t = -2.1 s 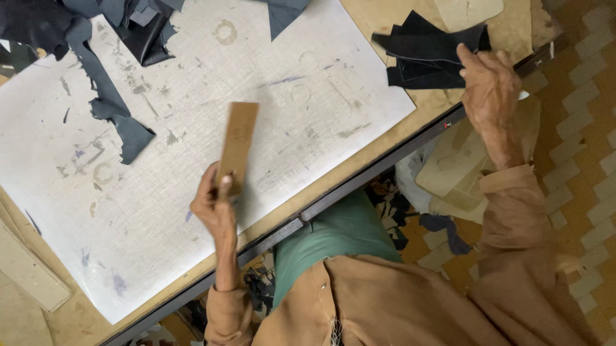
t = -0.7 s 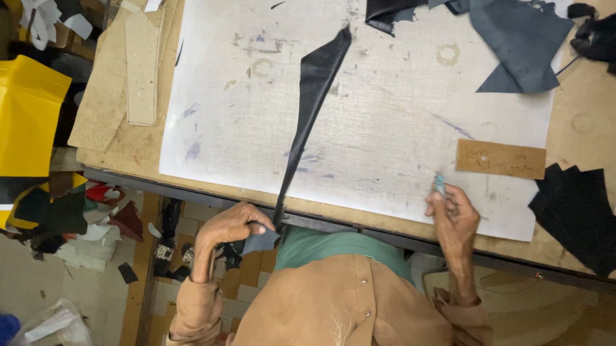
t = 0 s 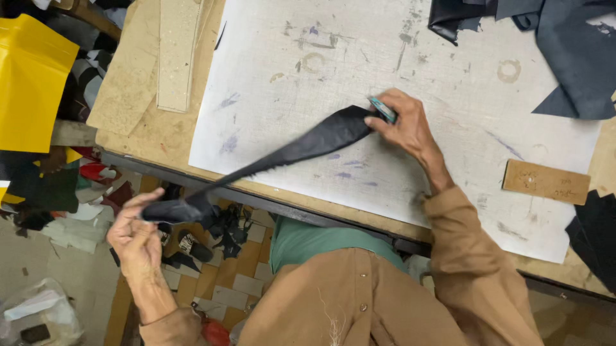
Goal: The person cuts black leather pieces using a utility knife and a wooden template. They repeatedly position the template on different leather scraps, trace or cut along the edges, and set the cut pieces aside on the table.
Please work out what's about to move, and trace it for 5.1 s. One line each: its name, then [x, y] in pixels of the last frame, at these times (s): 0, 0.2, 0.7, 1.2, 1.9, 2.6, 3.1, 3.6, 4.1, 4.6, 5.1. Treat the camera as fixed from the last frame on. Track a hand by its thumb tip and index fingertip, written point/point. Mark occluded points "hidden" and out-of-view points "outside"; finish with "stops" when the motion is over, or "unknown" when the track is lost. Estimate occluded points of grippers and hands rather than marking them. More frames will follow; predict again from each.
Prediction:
wooden rectangular template: [546, 182] [546, 182] [546, 182] [546, 182] [533, 177] [399, 164] [399, 168] [394, 164] [397, 169] [399, 169] [407, 170]
teal utility knife: [383, 110] [427, 175] [455, 179] [484, 183] [562, 173] [459, 195] [445, 203] [440, 185] [434, 168] [460, 231] hidden
long tapered black leather scrap: [274, 160] [293, 182] [345, 148] [365, 153] [323, 143] stops
left hand: [154, 220]/[148, 209] [142, 167]/[137, 156] [324, 159]/[328, 135] [409, 210]/[392, 155] [412, 199]/[393, 150] [356, 169]/[360, 149] [353, 171]/[364, 153] [395, 216]/[395, 182] [394, 219]/[395, 188] [377, 181]/[396, 171] [387, 166]/[412, 170]
right hand: [369, 124]/[376, 116] [403, 178]/[408, 175] [432, 176]/[446, 180] [469, 175]/[473, 178] [539, 176]/[556, 174] [443, 191]/[448, 183] [428, 198]/[437, 190] [412, 155]/[399, 145] [392, 159]/[391, 148] [466, 210]/[464, 208] [360, 157]/[360, 159]

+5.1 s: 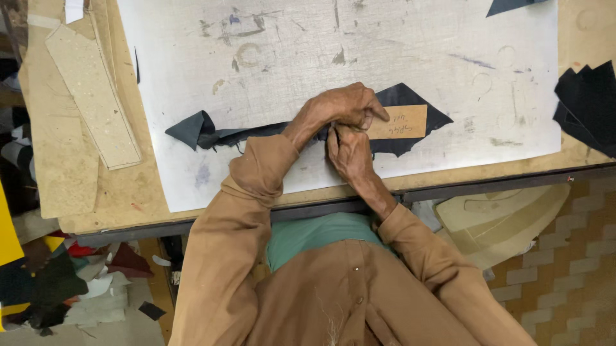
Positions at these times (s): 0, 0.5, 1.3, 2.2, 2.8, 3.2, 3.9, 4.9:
wooden rectangular template: [383, 122] [386, 124] [371, 125] [371, 128] [280, 2] stops
teal utility knife: hidden hidden [497, 149] [450, 147] [418, 145] [528, 176] [595, 172] outside
black leather rectangle: hidden hidden hidden hidden [370, 127] [410, 144] [602, 123] [580, 125]
left hand: [362, 125]/[387, 119] [368, 124]/[391, 126] [365, 129]/[381, 124] [385, 144]/[404, 126] [346, 72]/[342, 50] [396, 153]/[386, 136] [585, 89]/[611, 70] [543, 96]/[560, 84]
right hand: [333, 128]/[333, 130] [365, 166]/[346, 148] [492, 151]/[471, 136] [414, 154]/[422, 129] [420, 154]/[422, 127] [475, 161]/[468, 145] [587, 185]/[615, 158] outside

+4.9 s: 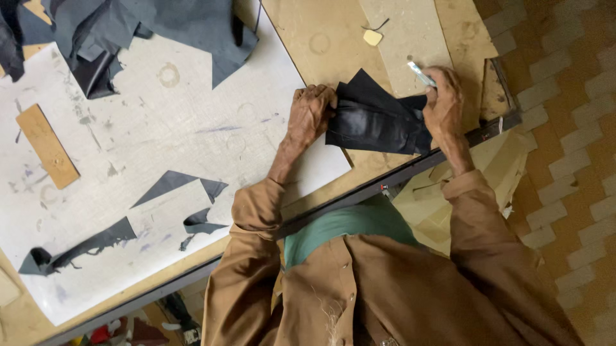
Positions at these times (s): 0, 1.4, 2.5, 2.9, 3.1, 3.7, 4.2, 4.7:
stack of black leather rectangles: [377, 115] [377, 115] [377, 115] [368, 129] [373, 127] [387, 124] [375, 128] [375, 121]
black leather rectangle: [375, 127] [265, 129] [269, 86] stops
black leather rectangle: hidden [368, 105] [386, 108] [351, 103] [361, 113] [293, 149] [248, 131] [248, 131]
left hand: [334, 111]/[337, 98] [215, 131]/[212, 124] [315, 138]/[303, 120] [325, 151]/[316, 145] [329, 143]/[328, 139] [254, 143]/[246, 142] [292, 139]/[291, 133] [333, 132]/[332, 121]
right hand: [429, 90]/[426, 72] [371, 100]/[381, 93] [384, 114]/[383, 111] [349, 101]/[350, 82] [344, 101]/[349, 91] [323, 170]/[318, 145] [370, 119]/[373, 104] [377, 98]/[385, 95]

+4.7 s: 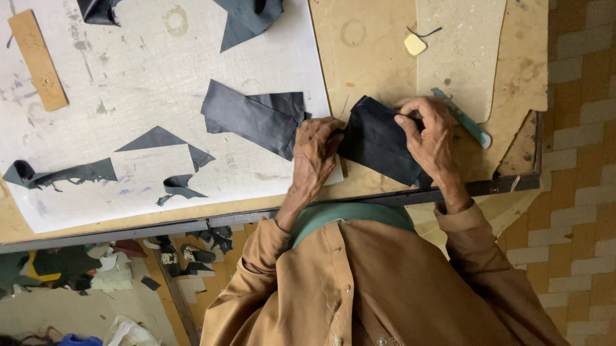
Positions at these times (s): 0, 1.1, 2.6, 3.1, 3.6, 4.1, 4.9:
stack of black leather rectangles: [385, 142] [381, 144] [255, 111] [255, 111] [255, 111] [255, 111] [255, 104]
black leather rectangle: [382, 128] [238, 110] [238, 110] [238, 110] hidden hidden hidden
black leather rectangle: hidden [372, 142] [303, 154] [276, 140] [244, 114] [244, 114] hidden
black leather rectangle: hidden [390, 140] [390, 140] [390, 140] [382, 143] [227, 175] hidden
triangular leather offcut: [158, 138] [158, 138] [158, 138] [158, 138] [158, 138] [158, 138] [176, 151]
left hand: [340, 136]/[341, 124] [270, 128]/[270, 118] [266, 148]/[267, 144] [222, 125]/[215, 120] [282, 123]/[276, 109] [277, 137]/[271, 129] [200, 169]/[206, 168]
right hand: [398, 114]/[407, 113] [373, 151]/[380, 136] [335, 156]/[338, 147] [321, 148]/[322, 140] [377, 138]/[388, 114] [314, 166]/[313, 134] [284, 118]/[289, 84]

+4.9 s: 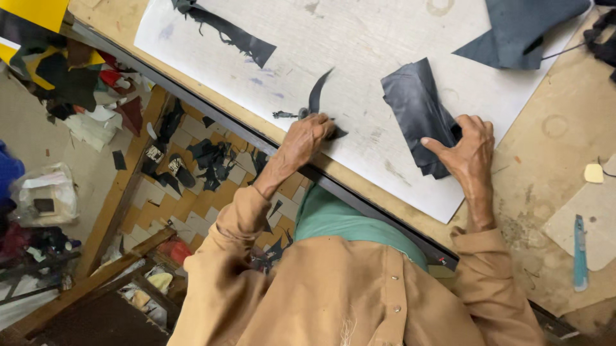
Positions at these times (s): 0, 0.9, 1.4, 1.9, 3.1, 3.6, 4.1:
stack of black leather rectangles: [420, 115] [517, 213] [502, 207] stops
triangular leather offcut: [319, 93] [270, 126] hidden hidden hidden hidden hidden
large blue-gray leather scrap: hidden hidden hidden hidden [346, 63] [194, 5] outside
left hand: [325, 122]/[326, 126] [239, 168]/[237, 173] outside outside [309, 159]/[332, 118] outside outside
right hand: [425, 143]/[457, 124] [527, 229]/[558, 236] [418, 157]/[445, 152] [416, 162]/[442, 157] [353, 182]/[349, 169] [337, 151]/[353, 124] [319, 148]/[344, 116]

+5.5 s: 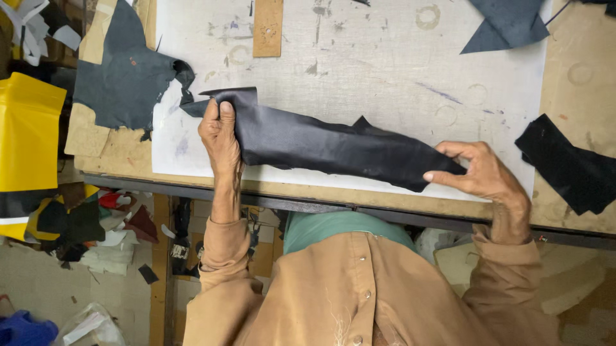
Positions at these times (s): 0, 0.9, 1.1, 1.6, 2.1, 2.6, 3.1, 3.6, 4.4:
wooden rectangular template: [269, 26] [269, 26] [269, 26] [269, 26] [269, 26] [269, 26] [269, 26] [269, 46] [393, 157]
teal utility knife: hidden hidden hidden hidden outside outside hidden hidden [470, 191]
wide jagged black leather scrap: [332, 146] [328, 124] [334, 119] [337, 145] [352, 147] [358, 146] stops
left hand: [228, 103]/[238, 106] [251, 119]/[260, 129] [230, 109]/[238, 115] [300, 162]/[280, 131] [405, 196]/[378, 140] [403, 179]/[395, 130] [386, 161]/[380, 127] [288, 38]/[246, 18] [353, 145]/[352, 137]
right hand: [424, 177]/[430, 152] [416, 127]/[429, 130] [451, 113]/[465, 124] [425, 146]/[443, 159] [445, 148]/[449, 158] outside unknown

